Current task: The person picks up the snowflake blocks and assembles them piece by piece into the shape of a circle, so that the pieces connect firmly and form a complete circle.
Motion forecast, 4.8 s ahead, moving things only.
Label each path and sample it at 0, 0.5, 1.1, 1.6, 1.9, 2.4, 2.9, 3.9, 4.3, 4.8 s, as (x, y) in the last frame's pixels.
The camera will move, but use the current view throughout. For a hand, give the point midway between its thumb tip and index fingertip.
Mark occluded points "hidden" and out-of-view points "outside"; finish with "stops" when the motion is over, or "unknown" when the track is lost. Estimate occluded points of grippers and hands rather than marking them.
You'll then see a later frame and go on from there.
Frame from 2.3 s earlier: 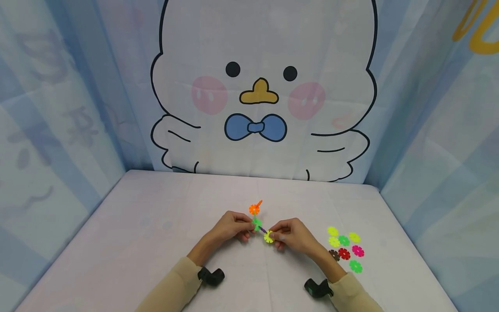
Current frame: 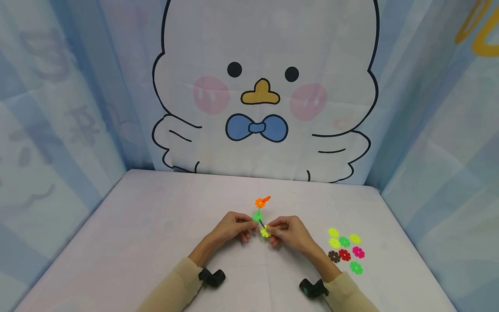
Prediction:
yellow snowflake block: (334, 232) (334, 232) (333, 232) (332, 232) (332, 232) (333, 232) (321, 229) (272, 231) (268, 231) (266, 230)
right hand: (268, 229) (264, 227) (306, 224) (335, 230) (334, 231) (334, 230) (323, 227) (272, 230) (270, 231) (268, 232)

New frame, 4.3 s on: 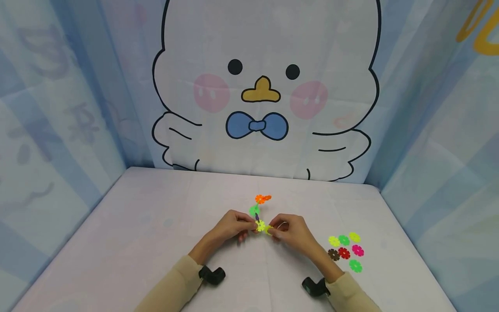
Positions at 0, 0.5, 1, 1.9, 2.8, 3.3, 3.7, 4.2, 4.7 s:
right hand: (269, 229) (268, 231) (268, 230) (266, 229) (311, 227) (334, 239) stops

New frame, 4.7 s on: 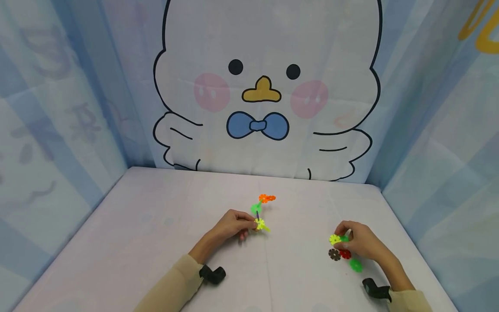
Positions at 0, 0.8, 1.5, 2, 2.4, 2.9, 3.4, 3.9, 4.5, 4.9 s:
yellow snowflake block: (266, 229) (267, 229) (267, 229) (266, 230) (266, 229) (265, 231) (265, 233) (264, 226) (258, 220) (257, 220)
yellow snowflake block: (335, 239) (312, 235) (277, 235) (274, 236) (274, 236) (272, 236) (271, 238) (268, 232) (261, 227) (261, 226)
right hand: (334, 240) (313, 233) (280, 234) (277, 234) (277, 235) (275, 235) (274, 235) (272, 231) (266, 227) (272, 227)

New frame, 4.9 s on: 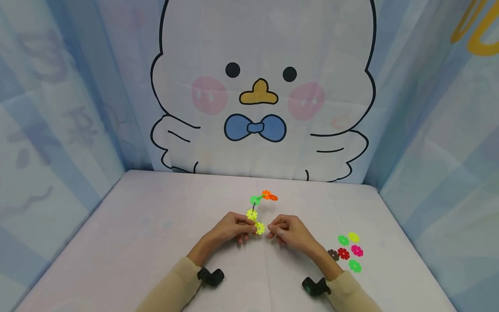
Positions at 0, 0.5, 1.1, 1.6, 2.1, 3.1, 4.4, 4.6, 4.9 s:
brown snowflake block: (333, 255) (333, 255) (333, 254) (333, 253) (331, 253) (284, 235) (267, 230) stops
right hand: (271, 228) (311, 231) (333, 255) (334, 255) (332, 251) (286, 236) (269, 232) stops

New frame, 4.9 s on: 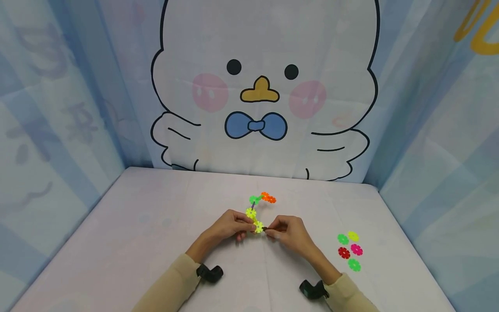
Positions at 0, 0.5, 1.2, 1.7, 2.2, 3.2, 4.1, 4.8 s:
yellow snowflake block: (353, 236) (353, 236) (353, 236) (353, 236) (353, 235) (353, 235) (351, 233) (307, 229)
right hand: (268, 231) (266, 232) (265, 231) (281, 228) (328, 223) (354, 236) (354, 232) (310, 228)

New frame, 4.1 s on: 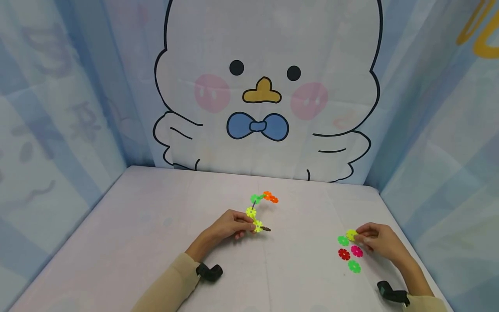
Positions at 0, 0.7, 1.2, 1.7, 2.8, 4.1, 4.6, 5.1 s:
yellow snowflake block: (352, 235) (307, 230) (281, 233) (276, 233) (273, 234) stops
right hand: (354, 234) (310, 229) (286, 233) (280, 231) (276, 233) (275, 234) stops

